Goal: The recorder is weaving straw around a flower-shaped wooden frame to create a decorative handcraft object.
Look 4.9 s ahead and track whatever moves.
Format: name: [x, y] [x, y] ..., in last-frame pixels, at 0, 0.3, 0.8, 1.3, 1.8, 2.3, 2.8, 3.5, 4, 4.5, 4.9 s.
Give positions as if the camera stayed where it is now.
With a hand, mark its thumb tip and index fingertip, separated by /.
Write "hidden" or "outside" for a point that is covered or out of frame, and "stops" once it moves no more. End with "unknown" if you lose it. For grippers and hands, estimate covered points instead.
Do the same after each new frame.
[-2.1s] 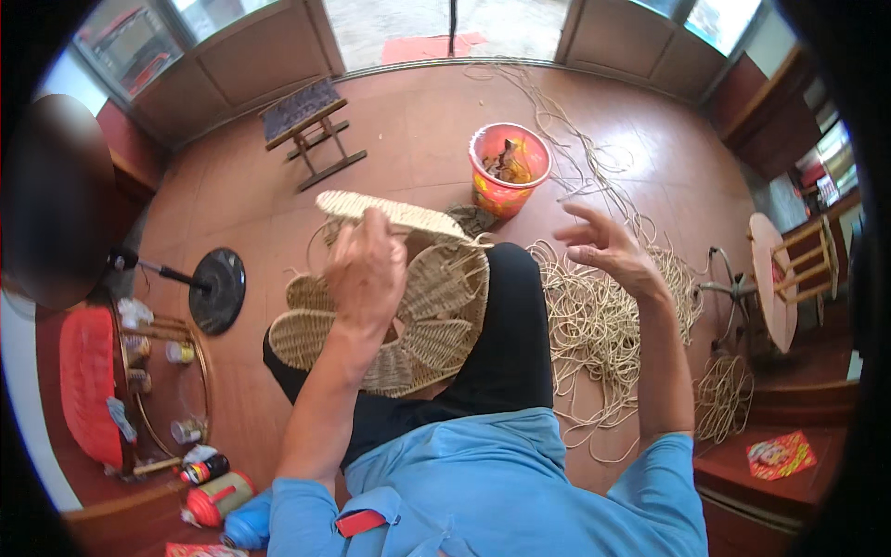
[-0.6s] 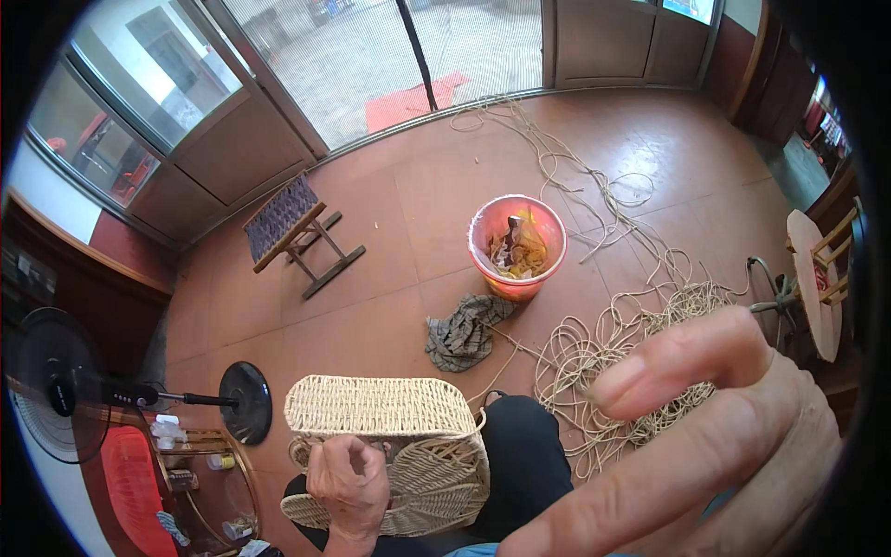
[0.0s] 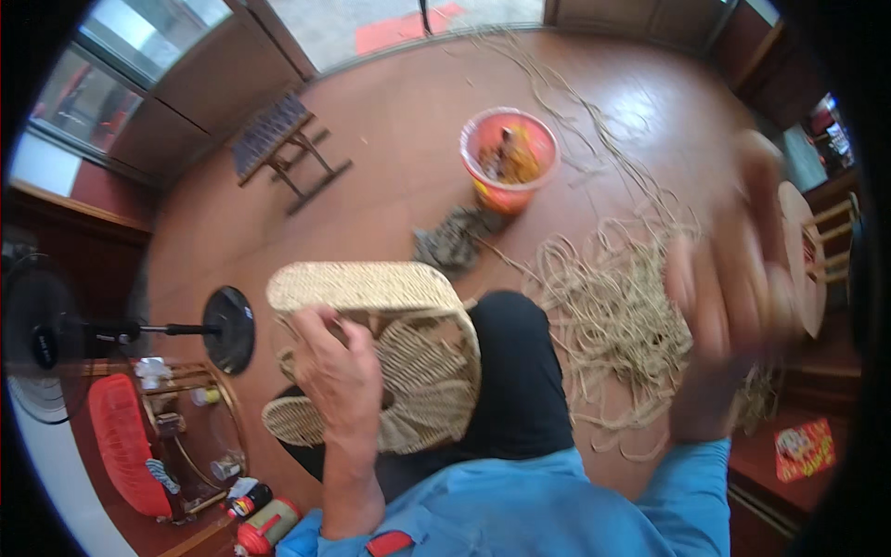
flower-shaped woven frame: [393, 362] [397, 362] [398, 366] [396, 364] [395, 376] [365, 377] [363, 379] [361, 376] [365, 371] [358, 378] [359, 389]
straw weaving cord: [404, 315] [421, 307] [424, 306] [430, 302] [382, 304] [313, 321] [325, 282] [312, 294] [309, 317] [275, 346] [256, 378]
left hand: [343, 327]/[327, 316] [344, 317]/[327, 304] [344, 313]/[320, 315] [335, 312]/[319, 325] [335, 342]/[327, 343] [285, 346]/[285, 332] [307, 279]/[312, 272] [312, 308]/[313, 282] [301, 334]/[297, 341] [234, 362]/[241, 367] [197, 413]/[208, 416]
right hand: [748, 244]/[728, 182] [592, 275]/[580, 255] [556, 327]/[552, 316] [544, 312]/[544, 299] [496, 330]/[495, 319] [380, 342]/[344, 322] [366, 357]/[336, 317] [363, 350]/[339, 319] [365, 344]/[339, 319] [338, 339]/[329, 326] [315, 341]/[317, 331]

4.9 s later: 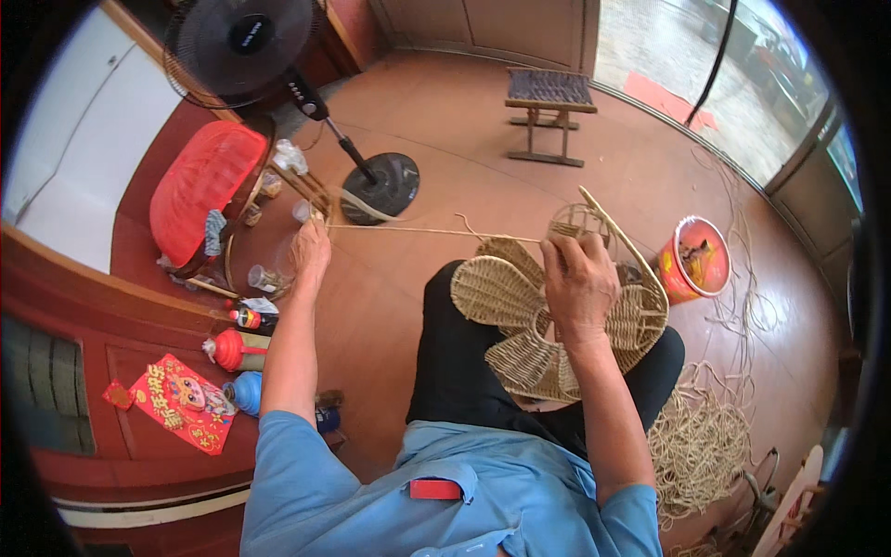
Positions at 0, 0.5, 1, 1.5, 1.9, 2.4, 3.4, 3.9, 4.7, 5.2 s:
flower-shaped woven frame: [543, 306] [545, 309] [546, 305] [550, 302] [559, 299] [560, 300] [557, 302] [554, 303] [563, 304] [568, 315]
straw weaving cord: [432, 231] [512, 236] [549, 233] [552, 235] [525, 305] [519, 340] [461, 378] [456, 378] [509, 290] [505, 324]
left hand: [319, 214]/[319, 226] [483, 229]/[480, 223] [543, 229]/[550, 228] [543, 232]/[546, 216] [549, 240]/[542, 228] [540, 224]/[545, 232] [547, 231]/[552, 231] [544, 231]/[548, 233] [584, 243]/[580, 240] [584, 250]/[586, 241]
right hand: [547, 246]/[554, 241] [553, 241]/[561, 246] [561, 247]/[563, 237] [561, 245]/[568, 246] [500, 398]/[511, 384] [466, 491]/[464, 471] [567, 238]/[570, 241] [560, 251]/[567, 245] [643, 247]/[646, 236] [606, 257]/[618, 203]

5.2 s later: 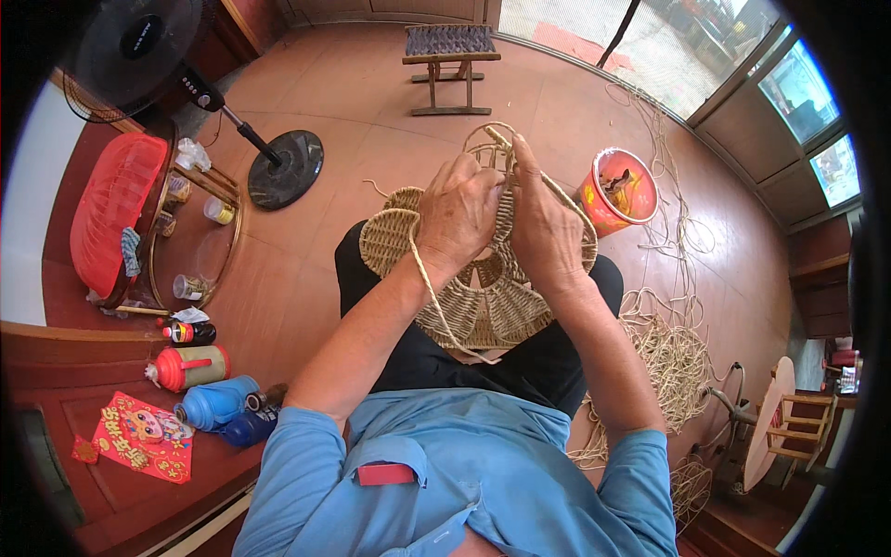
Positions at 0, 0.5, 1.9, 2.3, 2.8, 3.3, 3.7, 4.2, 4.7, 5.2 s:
straw weaving cord: [425, 278] [423, 279] [603, 229] [534, 209] [499, 191] [524, 181] [521, 189] [499, 172] [377, 213] [546, 337]
left hand: [497, 189]/[498, 181] [495, 191]/[495, 184] [531, 192]/[519, 195] [529, 189]/[518, 193] [472, 186]/[468, 188] [512, 193]/[505, 188] [515, 186]/[511, 187] [496, 203]/[497, 225] [122, 283]/[170, 291] [507, 495]/[529, 497]
right hand: [522, 194]/[526, 136] [513, 185]/[547, 143] [642, 259]/[643, 254] [536, 222]/[539, 190] [531, 190]/[526, 192] [528, 188]/[539, 179] [521, 193]/[531, 188] [509, 203]/[528, 191] [527, 194]/[541, 196] [532, 188]/[540, 193]

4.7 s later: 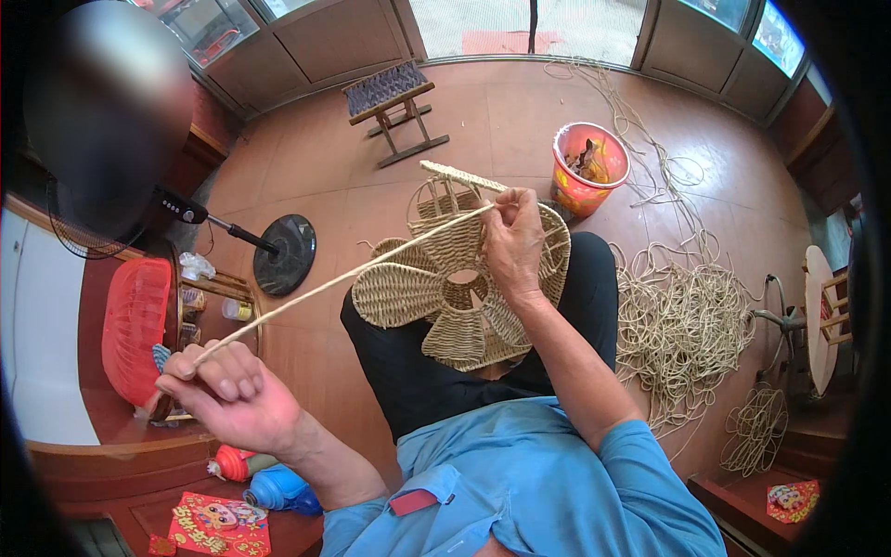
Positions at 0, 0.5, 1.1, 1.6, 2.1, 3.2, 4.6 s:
flower-shaped woven frame: [464, 270] [465, 271] [465, 269] [483, 285] [478, 279] [453, 277] [454, 274]
straw weaving cord: [348, 276] [538, 331] [576, 271] [577, 265] [568, 262] [459, 116] [437, 196]
left hand: [162, 383]/[201, 381] [537, 489]/[565, 486] [525, 366]/[536, 340] [474, 211]/[472, 194] [469, 209]/[460, 210] [397, 106]/[428, 113] [393, 209]/[390, 220]
right hand: [489, 206]/[502, 202] [489, 199]/[499, 200] [486, 200]/[483, 205] [491, 213]/[481, 206] [494, 221]/[478, 209] [453, 258]/[460, 203] [455, 239]/[453, 206]

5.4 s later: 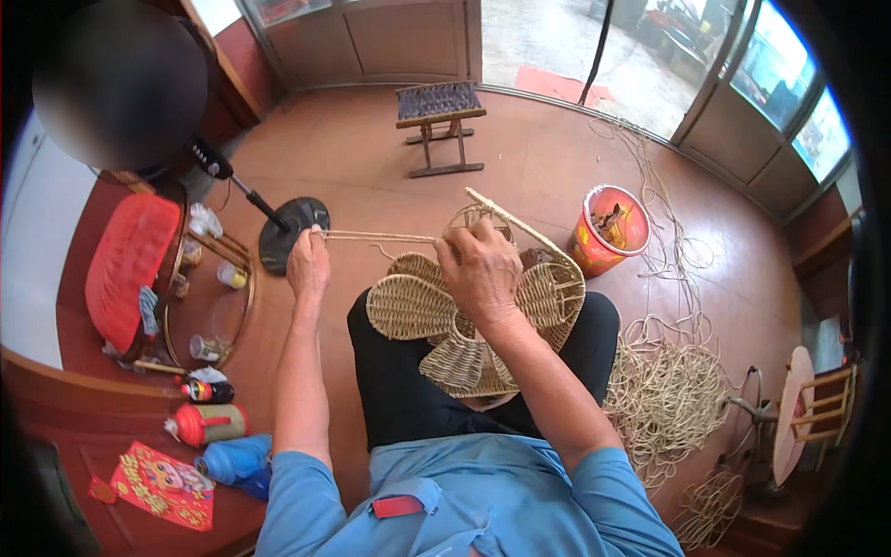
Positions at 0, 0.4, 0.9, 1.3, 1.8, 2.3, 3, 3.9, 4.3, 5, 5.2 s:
flower-shaped woven frame: [465, 309] [469, 315] [495, 305] [474, 309] [471, 306] [480, 305] [486, 307] [482, 304] [490, 305] [492, 312] [494, 314]
straw weaving cord: [379, 237] [363, 242] [422, 246] [449, 233] [451, 235] [506, 241] [515, 175] [506, 227] [513, 247] [570, 249] [540, 243]
left hand: [314, 228]/[319, 241] [289, 242]/[305, 247] [416, 247]/[418, 235] [438, 233]/[446, 228] [448, 235]/[446, 223] [471, 246]/[474, 239] [484, 241]/[485, 232] [485, 244]/[485, 236] [492, 245]/[491, 236] [516, 240]/[511, 243] [519, 240]/[512, 243]
right hand: [443, 242]/[455, 243] [440, 244]/[454, 246] [438, 239]/[448, 245] [463, 238]/[468, 235] [462, 245]/[470, 242] [538, 249]/[551, 247] [515, 251]/[516, 195] [504, 243]/[526, 204] [538, 239]/[539, 225] [648, 267]/[649, 263] [564, 264]/[563, 248]

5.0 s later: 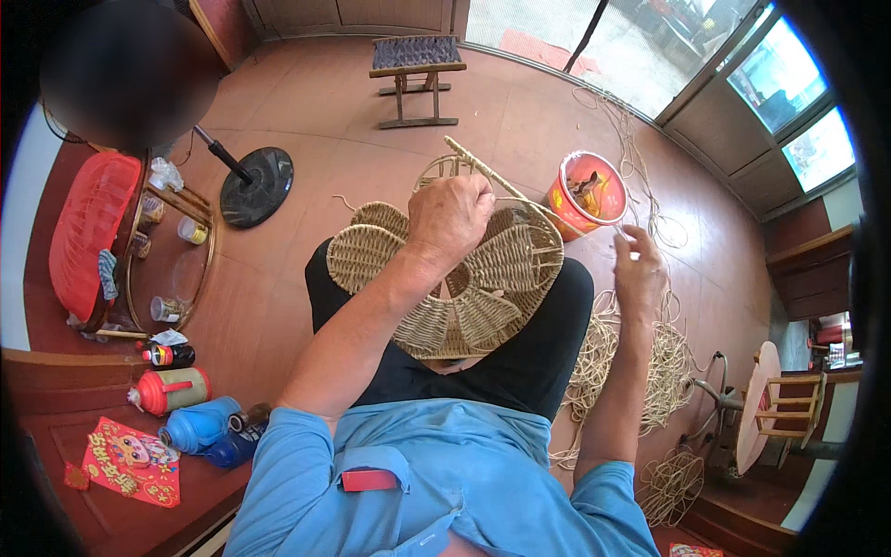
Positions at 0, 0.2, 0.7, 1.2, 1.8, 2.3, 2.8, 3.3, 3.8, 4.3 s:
straw weaving cord: [546, 210] [514, 200] [473, 196] [484, 193] [554, 243] [479, 228] [472, 217] [432, 198] [447, 146] [485, 128]
left hand: [488, 196]/[483, 198] [492, 196]/[484, 198] [456, 176]/[453, 175] [468, 193]/[474, 178] [482, 212]/[475, 207] [472, 244]/[450, 246] [440, 221]/[422, 232] [374, 182]/[360, 204] [436, 108]/[410, 109] [467, 119]/[441, 111]
right hand: [626, 238]/[627, 233] [539, 225]/[539, 208] [495, 203]/[497, 196] [490, 194]/[500, 189] [489, 206]/[498, 198] [490, 225]/[504, 217] [508, 235]/[524, 211] [509, 227]/[510, 201] [460, 236]/[479, 187] [459, 229]/[481, 185]

